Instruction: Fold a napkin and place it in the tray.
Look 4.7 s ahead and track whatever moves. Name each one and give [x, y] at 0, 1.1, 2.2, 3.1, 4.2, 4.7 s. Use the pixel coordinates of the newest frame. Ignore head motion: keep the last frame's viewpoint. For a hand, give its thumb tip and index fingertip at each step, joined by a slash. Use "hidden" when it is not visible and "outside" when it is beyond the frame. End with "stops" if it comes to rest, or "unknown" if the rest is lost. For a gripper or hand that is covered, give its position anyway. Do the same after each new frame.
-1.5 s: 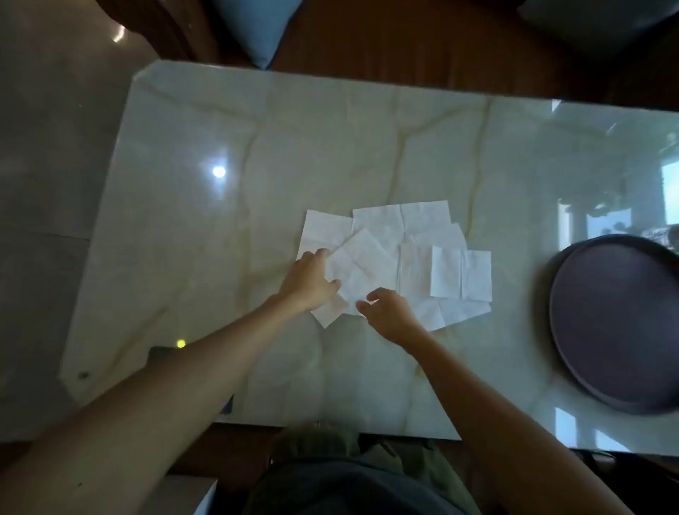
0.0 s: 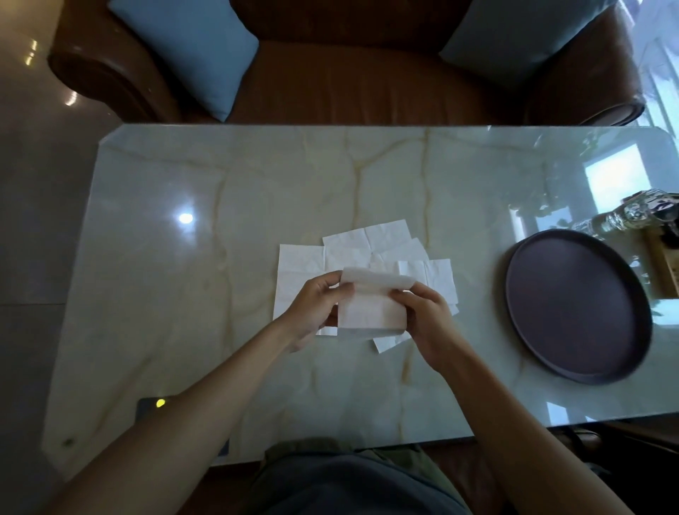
white paper napkin: [373, 301] [368, 286] [383, 309] [368, 319] [364, 312] [430, 309]
left hand: [351, 287]/[366, 280] [351, 261]/[359, 265] [374, 315]/[368, 325] [362, 303]/[365, 312] [348, 297]/[352, 302] [415, 296]/[409, 283]
right hand: [394, 298]/[382, 288] [411, 261]/[403, 270] [387, 307]/[387, 291] [363, 315]/[360, 305] [402, 297]/[397, 298] [447, 315]/[439, 311]

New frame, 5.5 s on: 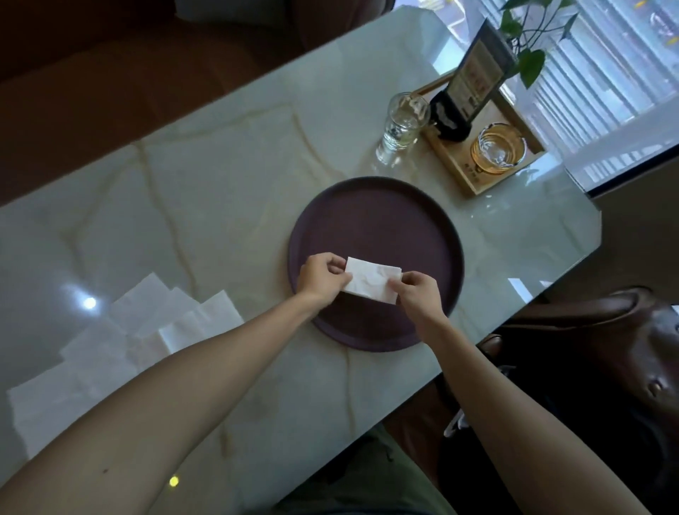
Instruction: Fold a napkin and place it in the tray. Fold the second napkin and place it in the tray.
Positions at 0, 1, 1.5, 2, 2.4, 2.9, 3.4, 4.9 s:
white paper napkin: [202, 323] [202, 323] [202, 323] [179, 359] [133, 378] [74, 439] [66, 457] [74, 459]
left hand: [350, 278]/[348, 270] [222, 316]/[221, 307] [129, 386]/[116, 370] [149, 364]/[134, 334] [96, 366]/[105, 375] [5, 420]/[11, 412] [11, 454]/[39, 407] [36, 442]/[63, 428]
right hand: [391, 282]/[388, 286] [275, 301]/[285, 292] [168, 354]/[154, 322] [165, 347]/[170, 338] [133, 367]/[140, 361] [65, 417]/[90, 415] [20, 433]/[18, 435] [50, 421]/[51, 415]

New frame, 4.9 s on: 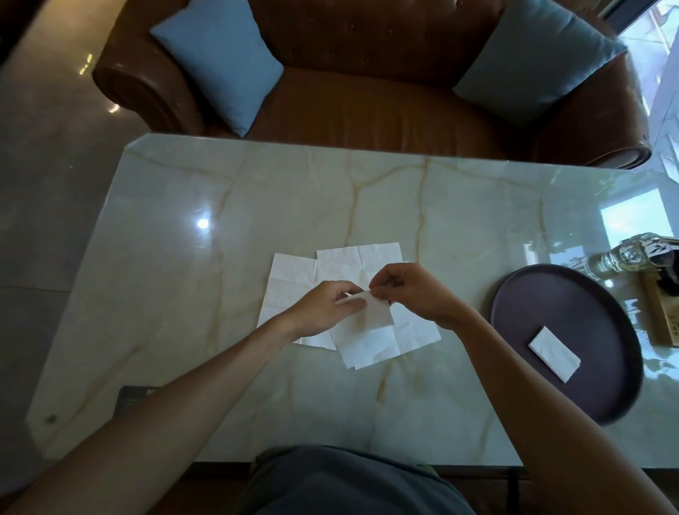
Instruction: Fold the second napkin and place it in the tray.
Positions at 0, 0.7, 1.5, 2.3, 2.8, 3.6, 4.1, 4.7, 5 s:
white paper napkin: [363, 323] [363, 324] [363, 308] [377, 316] [379, 311] [361, 306] [365, 311] [358, 280] [371, 287]
left hand: [364, 297]/[369, 300] [353, 292]/[357, 297] [347, 286]/[346, 297] [327, 257]/[337, 280] [336, 271]/[331, 262] [359, 279]/[348, 301] [353, 278]/[353, 299] [335, 263]/[346, 266] [353, 277]/[362, 278]
right hand: [374, 291]/[372, 288] [364, 288]/[369, 298] [376, 279]/[372, 281] [369, 278]/[379, 297] [374, 280]/[374, 292] [365, 275]/[363, 277] [364, 273]/[362, 279] [383, 283]/[375, 281] [388, 274]/[381, 271]

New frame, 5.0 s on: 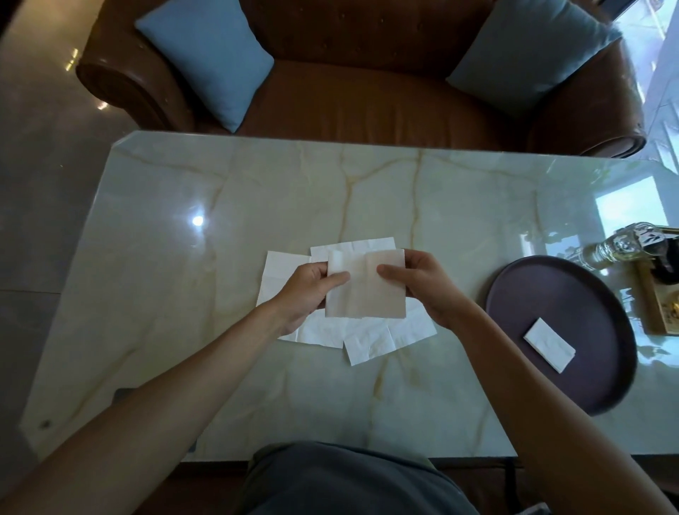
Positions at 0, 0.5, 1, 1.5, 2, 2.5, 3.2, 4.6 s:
white paper napkin: [365, 284] [356, 270] [364, 284] [365, 286] [422, 311] [530, 336] [553, 349] [553, 347]
left hand: [346, 274]/[355, 275] [332, 242]/[355, 254] [351, 263]/[349, 265] [353, 258]/[352, 274] [422, 285]/[423, 299] [519, 313]/[517, 312] [539, 329]/[542, 322] [482, 300]/[481, 298]
right hand: [381, 270]/[374, 267] [376, 264]/[382, 270] [384, 275]/[383, 280] [379, 265]/[380, 276] [442, 311]/[430, 305] [554, 347]/[552, 348] [579, 361]/[572, 365] [539, 309]/[534, 315]

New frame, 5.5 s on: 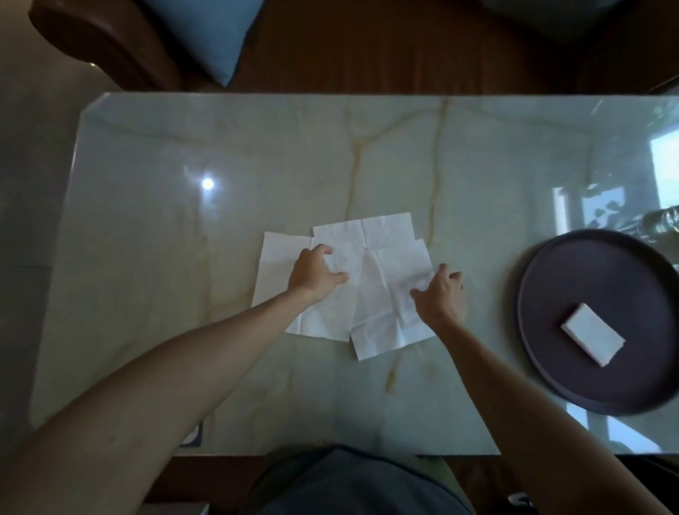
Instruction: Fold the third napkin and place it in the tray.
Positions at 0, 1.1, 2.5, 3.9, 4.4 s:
white paper napkin: [393, 298] [396, 277] [390, 258] [423, 272] [400, 257]
left hand: [349, 275]/[330, 252] [365, 265]/[387, 295] [357, 239]/[388, 231] [357, 226]/[375, 244] [346, 224]/[357, 232]
right hand: [414, 293]/[436, 280] [426, 257]/[414, 251] [468, 274]/[427, 306] [503, 247]/[495, 225] [479, 260]/[480, 232]

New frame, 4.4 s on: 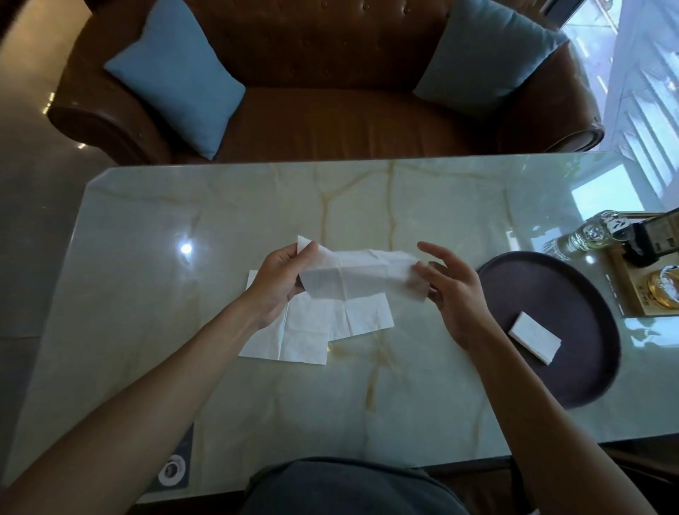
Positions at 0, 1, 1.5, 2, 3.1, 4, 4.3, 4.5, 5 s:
white paper napkin: [361, 273] [358, 283] [392, 304] [369, 297] [369, 259] [375, 275] [369, 280] [365, 273] [358, 271]
left hand: [317, 248]/[326, 256] [320, 288]/[322, 283] [381, 301]/[358, 318] [366, 280]/[373, 291] [344, 255]/[352, 258] [339, 252]/[354, 243] [357, 261]/[362, 256] [360, 250]/[364, 248] [349, 248]/[355, 250]
right hand: [418, 267]/[416, 248] [408, 270]/[407, 269] [401, 265]/[397, 265] [419, 258]/[410, 274] [392, 266]/[384, 268] [409, 272]/[402, 268] [411, 255]/[393, 245] [376, 255]/[373, 258] [385, 247]/[384, 254]

